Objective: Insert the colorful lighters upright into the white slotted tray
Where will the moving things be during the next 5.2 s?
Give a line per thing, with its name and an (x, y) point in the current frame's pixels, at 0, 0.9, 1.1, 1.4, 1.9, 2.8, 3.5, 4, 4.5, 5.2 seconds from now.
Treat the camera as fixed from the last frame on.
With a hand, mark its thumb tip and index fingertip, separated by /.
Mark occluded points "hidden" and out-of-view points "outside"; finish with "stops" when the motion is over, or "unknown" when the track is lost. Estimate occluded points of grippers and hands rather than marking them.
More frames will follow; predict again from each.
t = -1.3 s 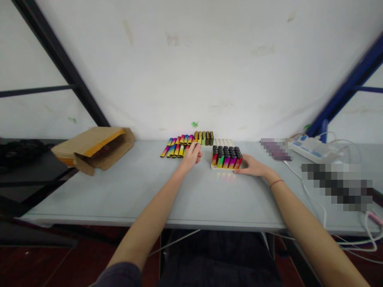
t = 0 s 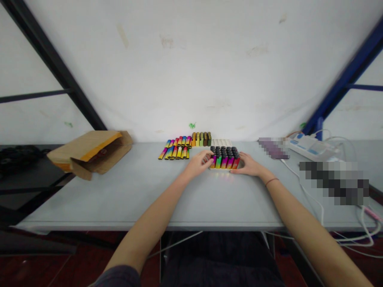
tray filled with rainbow lighters: (225, 159) (249, 153) (254, 152) (243, 145) (224, 140) stops
white slotted tray: (221, 143) (222, 146) (223, 153) (219, 160) stops
magenta and yellow lighter: (163, 153) (163, 153) (163, 153) (163, 153) (163, 153) (163, 153) (164, 152) (163, 152) (174, 152) (191, 154)
left hand: (213, 160)/(213, 156) (229, 155)/(228, 150) (228, 163)/(228, 160) (223, 175)/(225, 169) (223, 175)/(225, 169) (212, 165)/(212, 162) (166, 151)/(163, 155) (164, 150)/(164, 153) unknown

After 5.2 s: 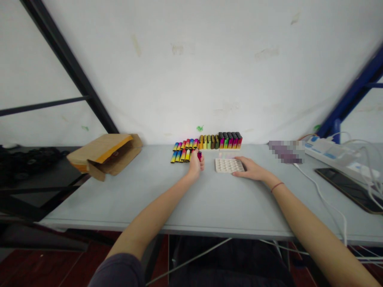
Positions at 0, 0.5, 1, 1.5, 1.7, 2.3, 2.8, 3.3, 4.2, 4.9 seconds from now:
magenta and yellow lighter: (200, 156) (201, 158) (199, 157) (217, 151) (230, 152) (239, 154) stops
blue and yellow lighter: (174, 157) (174, 157) (174, 157) (174, 157) (174, 157) (174, 157) (174, 157) (173, 156) (170, 144) (211, 152)
left hand: (197, 147)/(199, 159) (198, 148)/(200, 160) (196, 148)/(199, 159) (218, 150)/(217, 153) (228, 152)/(228, 151) (236, 155)/(237, 150) (231, 156)/(235, 150) (172, 150)/(169, 154) (173, 145)/(171, 143) (215, 144)/(215, 153)

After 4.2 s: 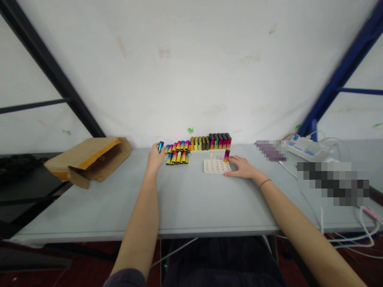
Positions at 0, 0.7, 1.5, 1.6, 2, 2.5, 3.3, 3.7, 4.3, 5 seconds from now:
blue and yellow lighter: (160, 147) (201, 154) (198, 158) (197, 157) (199, 158) (204, 154) (226, 157) stops
left hand: (164, 148)/(162, 146) (205, 146)/(205, 154) (194, 152)/(198, 161) (194, 150)/(197, 160) (195, 148)/(199, 161) (206, 151)/(207, 158) (228, 159)/(230, 156) (227, 158)/(229, 155) (176, 149)/(176, 148) (164, 155)/(165, 156)

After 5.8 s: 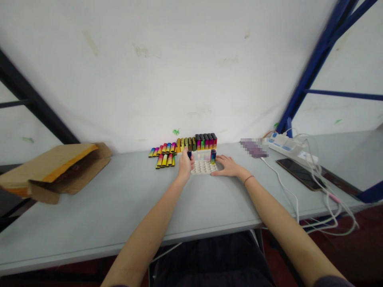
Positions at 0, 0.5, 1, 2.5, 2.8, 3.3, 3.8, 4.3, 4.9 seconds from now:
blue and yellow lighter: (189, 155) (187, 155) (186, 156) (214, 159) stops
red and yellow lighter: (159, 162) (159, 162) (159, 162) (159, 162) (159, 162) (159, 160) (157, 146) (190, 154) (190, 156)
left hand: (186, 146)/(190, 157) (182, 148)/(187, 158) (183, 147)/(187, 158) (213, 161)/(214, 156) (198, 153)/(199, 148) (160, 156)/(161, 161) (161, 142)/(165, 147) (186, 145)/(192, 153) (187, 150)/(190, 159)

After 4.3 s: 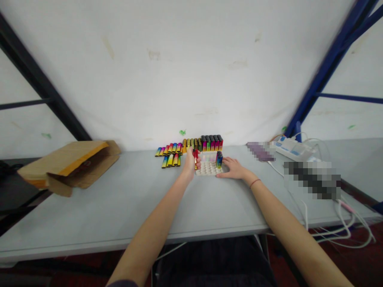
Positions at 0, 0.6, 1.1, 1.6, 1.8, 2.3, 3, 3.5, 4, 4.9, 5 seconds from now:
red and yellow lighter: (196, 155) (196, 157) (196, 157) (196, 157) (201, 157) (218, 165) stops
blue and yellow lighter: (165, 162) (165, 162) (165, 162) (165, 162) (165, 162) (165, 162) (165, 162) (163, 161) (162, 158) (180, 151) (181, 152)
left hand: (192, 146)/(198, 154) (193, 151)/(196, 159) (192, 150)/(196, 159) (192, 150)/(197, 159) (200, 149)/(203, 159) (219, 164)/(221, 161) (217, 163)/(221, 158) (165, 157)/(163, 159) (163, 159)/(162, 160) (176, 141)/(182, 153) (177, 143)/(182, 154)

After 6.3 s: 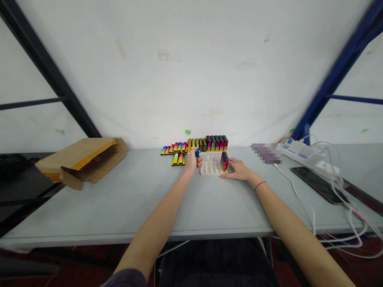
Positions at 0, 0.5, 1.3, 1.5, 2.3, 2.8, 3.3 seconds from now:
blue and yellow lighter: (197, 155) (222, 165) (225, 167) stops
silver and yellow lighter: (175, 159) (175, 159) (175, 159) (175, 159) (174, 158) (170, 147) (186, 150)
left hand: (196, 146)/(199, 154) (225, 165)/(226, 162) (227, 167)/(228, 162) (224, 166)/(228, 163) (178, 155)/(176, 159) (171, 145)/(174, 148) (185, 141)/(190, 151)

